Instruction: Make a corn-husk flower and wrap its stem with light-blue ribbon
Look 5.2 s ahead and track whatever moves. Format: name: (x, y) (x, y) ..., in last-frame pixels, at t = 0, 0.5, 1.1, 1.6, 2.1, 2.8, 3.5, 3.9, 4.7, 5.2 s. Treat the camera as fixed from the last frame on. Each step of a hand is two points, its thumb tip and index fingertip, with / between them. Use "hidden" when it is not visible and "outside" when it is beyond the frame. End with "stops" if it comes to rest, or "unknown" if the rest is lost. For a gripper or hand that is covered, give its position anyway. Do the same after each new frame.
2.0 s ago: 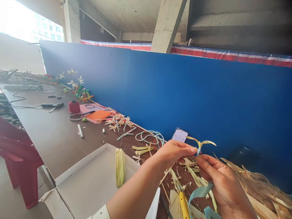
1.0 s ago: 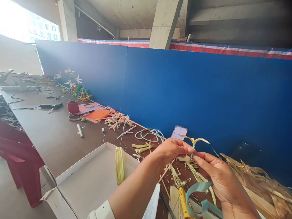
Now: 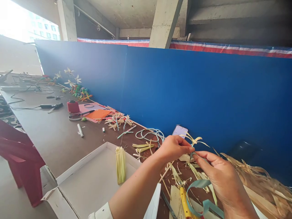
corn-husk flower with blue-wrapped stem: (193, 144) (193, 144) (190, 145) (191, 146) (192, 146) (191, 144) (193, 142) (193, 141) (188, 141) (189, 142)
light-blue ribbon: (197, 184) (196, 183) (195, 184) (195, 183) (194, 183) (191, 180) (194, 180) (193, 178) (187, 179) (187, 178)
left hand: (196, 150)/(190, 149) (197, 151)/(190, 150) (195, 151)/(187, 149) (194, 153)/(187, 152) (194, 152)/(187, 151) (192, 150)/(187, 150) (197, 150)/(192, 147) (195, 150)/(191, 147) (189, 149)/(186, 148) (189, 150)/(187, 150)

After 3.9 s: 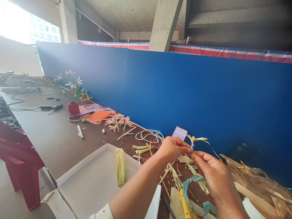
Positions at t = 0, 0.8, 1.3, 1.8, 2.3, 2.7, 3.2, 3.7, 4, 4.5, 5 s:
left hand: (195, 151)/(190, 149) (189, 151)/(186, 150) (189, 151)/(187, 151) (187, 151)/(186, 151) (197, 152)/(192, 150) (198, 151)/(193, 150) (195, 153)/(194, 149) (197, 151)/(193, 149) (197, 148)/(193, 148) (196, 147)/(193, 147) (194, 149)/(191, 147)

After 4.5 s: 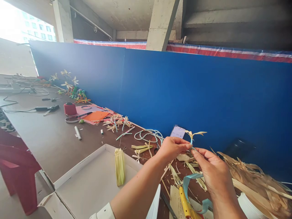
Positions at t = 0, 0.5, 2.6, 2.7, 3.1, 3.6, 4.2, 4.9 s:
corn-husk flower with blue-wrapped stem: (192, 138) (192, 138) (154, 129) (154, 129) (154, 129) (160, 130) (182, 139) (186, 140)
light-blue ribbon: (190, 178) (190, 179) (157, 159) (156, 158) (157, 158) (172, 173) (191, 181) (189, 181)
small pale corn-husk flower: hidden hidden hidden hidden hidden (183, 140) (202, 142) (197, 141)
left hand: (195, 146)/(191, 146) (192, 147)/(189, 146) (154, 137)/(154, 140) (154, 137)/(154, 140) (154, 136)/(154, 139) (162, 138)/(162, 140) (187, 144)/(184, 146) (188, 147)/(186, 148)

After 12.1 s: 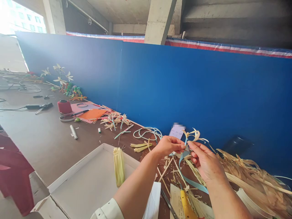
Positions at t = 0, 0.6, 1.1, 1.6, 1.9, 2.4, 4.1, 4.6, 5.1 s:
yellow hot glue gun: (187, 206) (187, 206) (187, 206) (187, 206) (187, 206) (187, 206) (187, 206) (200, 193) (216, 178)

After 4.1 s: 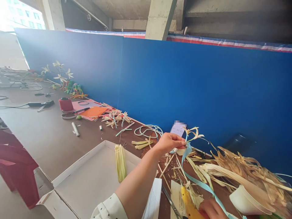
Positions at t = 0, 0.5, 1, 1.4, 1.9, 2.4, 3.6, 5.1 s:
small pale corn-husk flower: (197, 135) (198, 135) (200, 136) (201, 137) stops
yellow hot glue gun: (189, 204) (203, 189) (217, 174) (216, 173) (215, 174) (214, 173) (217, 174) (220, 174)

